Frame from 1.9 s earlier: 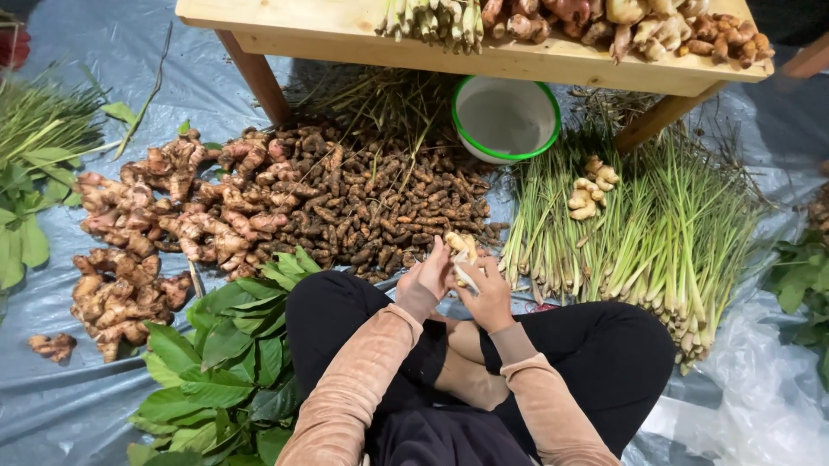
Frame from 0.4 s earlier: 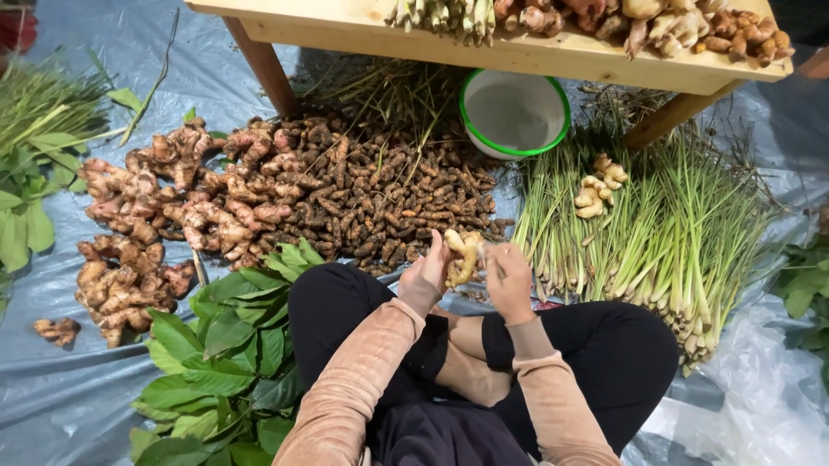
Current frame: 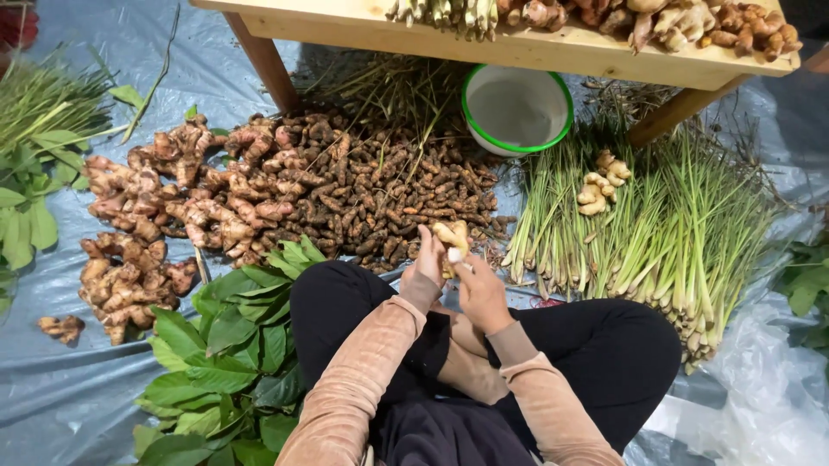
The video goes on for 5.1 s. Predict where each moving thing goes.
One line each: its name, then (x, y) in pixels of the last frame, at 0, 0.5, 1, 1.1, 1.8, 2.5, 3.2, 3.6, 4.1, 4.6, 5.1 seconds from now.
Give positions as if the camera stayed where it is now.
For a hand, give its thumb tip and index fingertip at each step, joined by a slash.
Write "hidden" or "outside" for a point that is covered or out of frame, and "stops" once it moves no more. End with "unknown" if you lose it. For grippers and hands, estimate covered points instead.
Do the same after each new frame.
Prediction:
pale yellow ginger root: (452, 241) (452, 242) (456, 249) (458, 255) (458, 251) (461, 240) (471, 245) (466, 265) (449, 245) stops
white wiping cloth: (455, 256) (493, 268) (496, 254) (490, 244) (465, 249) (454, 261) (468, 259) (496, 254) (459, 266) (463, 268) (453, 271)
left hand: (419, 227)/(449, 227) (414, 225)/(454, 220) (424, 233)/(452, 233) (416, 256)/(443, 247) (425, 235)/(456, 237) (440, 232)/(458, 240) (454, 238)/(454, 274) (465, 236)/(464, 260) (433, 222)/(440, 229) (443, 229)/(454, 221) (436, 228)/(458, 231)
right hand: (465, 277)/(452, 266) (483, 261)/(490, 268) (525, 229)/(524, 225) (522, 226)/(529, 218) (472, 256)/(463, 243) (458, 274)/(450, 259) (476, 270)/(460, 259) (504, 259)/(495, 243) (458, 275)/(462, 287) (465, 279)/(463, 270) (445, 287)/(452, 258)

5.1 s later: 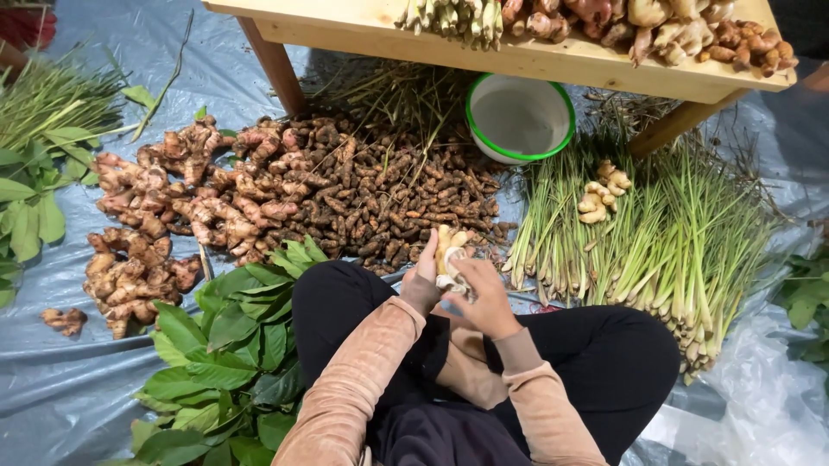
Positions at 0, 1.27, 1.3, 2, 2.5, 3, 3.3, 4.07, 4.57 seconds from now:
pale yellow ginger root: (449, 246) (454, 241) (453, 240) (467, 253) (458, 258) (453, 255) (457, 263) (440, 245) (470, 245)
white wiping cloth: (453, 272) (451, 272) (451, 269) (470, 278) (473, 257) (464, 279) (463, 286) (480, 294) (484, 293)
left hand: (438, 230)/(459, 234) (433, 229)/(463, 225) (434, 229)/(464, 225) (448, 237)/(465, 248) (446, 233)/(465, 235) (436, 232)/(462, 235) (449, 233)/(474, 242) (422, 214)/(434, 216) (444, 239)/(465, 238)
right hand: (446, 288)/(452, 260) (459, 290)/(446, 287) (465, 286)/(453, 281) (480, 281)/(467, 270) (476, 273)/(463, 266) (453, 284)/(460, 270) (466, 278)/(466, 274) (479, 273)/(477, 290) (486, 275)/(483, 264)

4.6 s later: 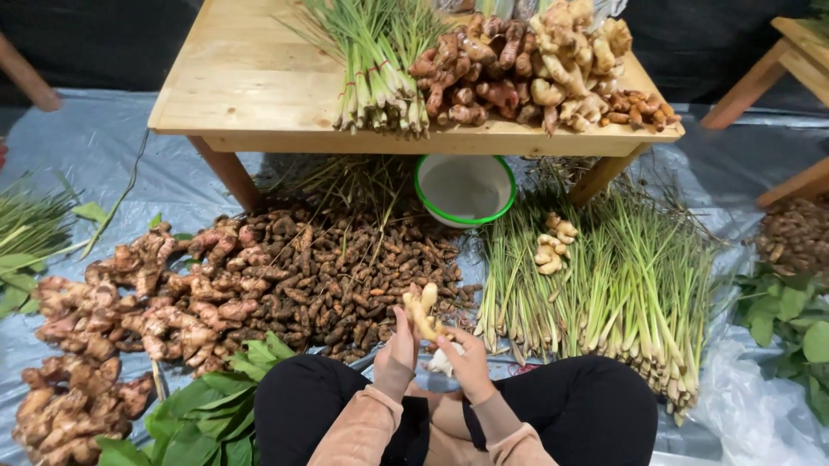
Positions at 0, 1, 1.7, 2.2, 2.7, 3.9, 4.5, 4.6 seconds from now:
pale yellow ginger root: (422, 313) (617, 279) (612, 253) (632, 10) (600, 30) hidden hidden hidden
white wiping cloth: (442, 360) (607, 333) (603, 306) (625, 65) hidden (564, 311) (549, 282) (548, 281)
left hand: (396, 311)/(418, 306) (515, 382)/(522, 353) (404, 337)/(412, 335) (505, 368)/(511, 363) (421, 370)/(415, 360) (483, 358)/(493, 352) stops
right hand: (440, 342)/(437, 330) (628, 313)/(623, 298) (623, 277)/(621, 262) (640, 41)/(643, 23) (608, 43)/(612, 33) (561, 280)/(557, 281) (543, 252)/(559, 236) (539, 249)/(556, 234)

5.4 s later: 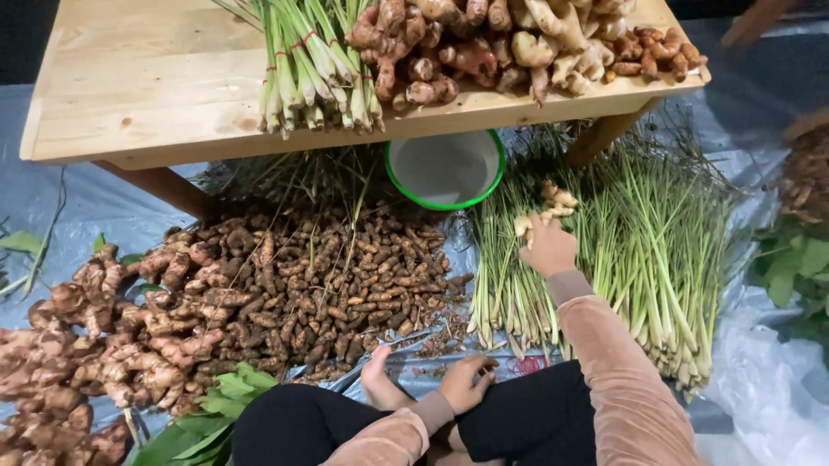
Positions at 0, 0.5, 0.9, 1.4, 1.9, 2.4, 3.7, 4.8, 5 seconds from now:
white wiping cloth: (543, 255) (538, 248) (564, 226) (575, 204) (453, 385) (448, 358) (434, 383) (457, 391) (457, 387)
brown-tipped ginger root: (558, 198) (558, 198) (560, 187) (600, 173) (436, 382) (431, 361) (408, 343) (430, 390) (432, 385)
knobby pale ginger cluster: (527, 227) (522, 287) stops
left hand: (489, 375)/(495, 366) (481, 373)/(488, 363) (416, 342)/(419, 336) (480, 371)/(483, 358) (402, 370)/(419, 345) (382, 333)/(401, 323) (380, 327)/(395, 327) (449, 363)/(434, 331) (448, 361)/(434, 328)
right hand: (529, 249)/(534, 217) (536, 233)/(551, 210) (563, 204)/(578, 185) (592, 185)/(598, 183) (453, 360)/(460, 336) (456, 341)/(441, 329) (447, 384)/(437, 380) (441, 373)/(451, 367) (447, 372)/(448, 370)

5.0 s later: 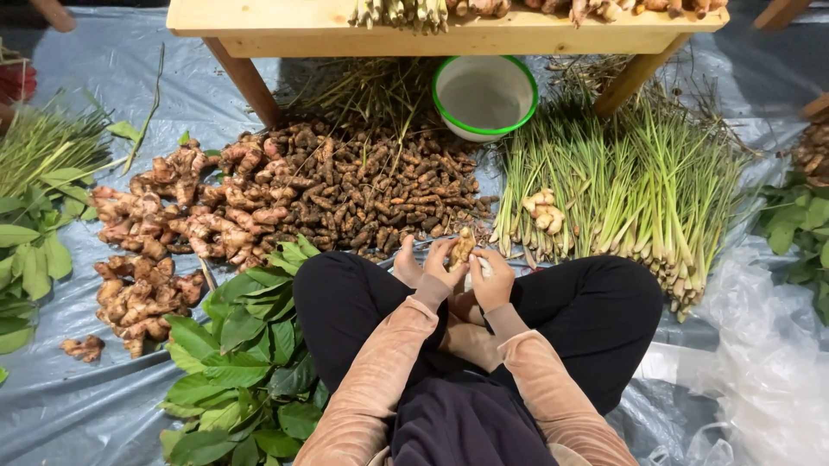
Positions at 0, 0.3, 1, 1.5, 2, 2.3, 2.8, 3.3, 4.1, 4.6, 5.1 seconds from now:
white wiping cloth: (478, 269) (473, 278) (470, 281) (464, 284) (453, 268) (448, 273) (473, 228) (524, 250) (553, 347) (587, 302) (532, 206)
brown-tipped ginger root: (461, 247) (464, 252) (462, 260) (458, 260) (443, 250) (428, 244) (447, 255) (461, 253) (505, 335) (513, 290) (469, 218)
left hand: (468, 267)/(459, 238) (470, 271)/(463, 246) (442, 251)/(447, 244) (454, 260)/(452, 247) (446, 255)/(436, 241) (434, 252)/(417, 239) (440, 253)/(429, 237) (458, 255)/(448, 238) (496, 319)/(518, 322) (500, 285)/(529, 270) (459, 213)/(478, 202)
right hand: (471, 256)/(473, 254) (477, 256)/(475, 255) (477, 256)/(475, 256) (472, 259)/(471, 258) (465, 256)/(463, 255) (462, 253)/(459, 253) (487, 227)/(480, 220) (541, 251)/(545, 243) (582, 343)/(566, 334) (618, 284)/(604, 279) (539, 192)/(538, 191)

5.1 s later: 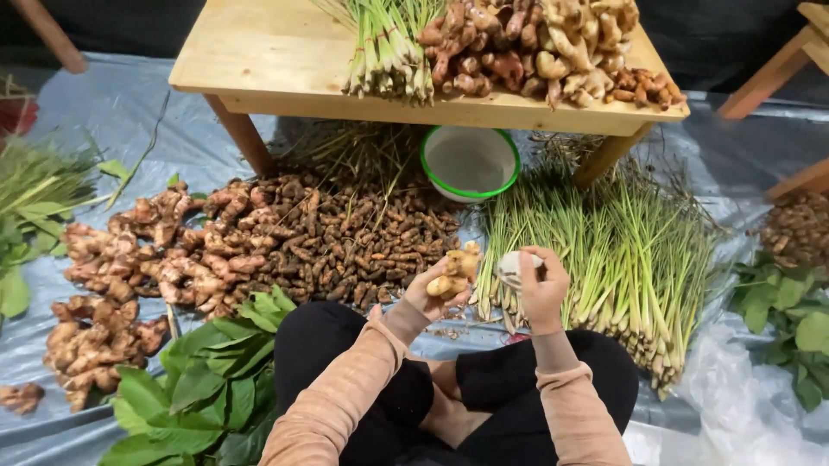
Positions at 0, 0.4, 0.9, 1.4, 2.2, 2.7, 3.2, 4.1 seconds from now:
white wiping cloth: (514, 267) (459, 254) (449, 259) (424, 281) (451, 282) (459, 285) stops
brown-tipped ginger root: (455, 272) (445, 276) (439, 267) (431, 265) (431, 261) stops
left hand: (445, 266)/(465, 257) (444, 266)/(450, 261) (434, 260)/(437, 257) (425, 267)/(429, 261) (428, 259)/(428, 249) (427, 260)/(419, 251) (433, 261)/(418, 252) (443, 262)/(423, 250)
right hand: (520, 253)/(520, 252) (452, 257)/(457, 239) (447, 262)/(447, 253) (431, 284)/(418, 279) (467, 266)/(464, 258) (478, 267)/(475, 259) (448, 270)/(452, 268) (449, 270)/(451, 269)

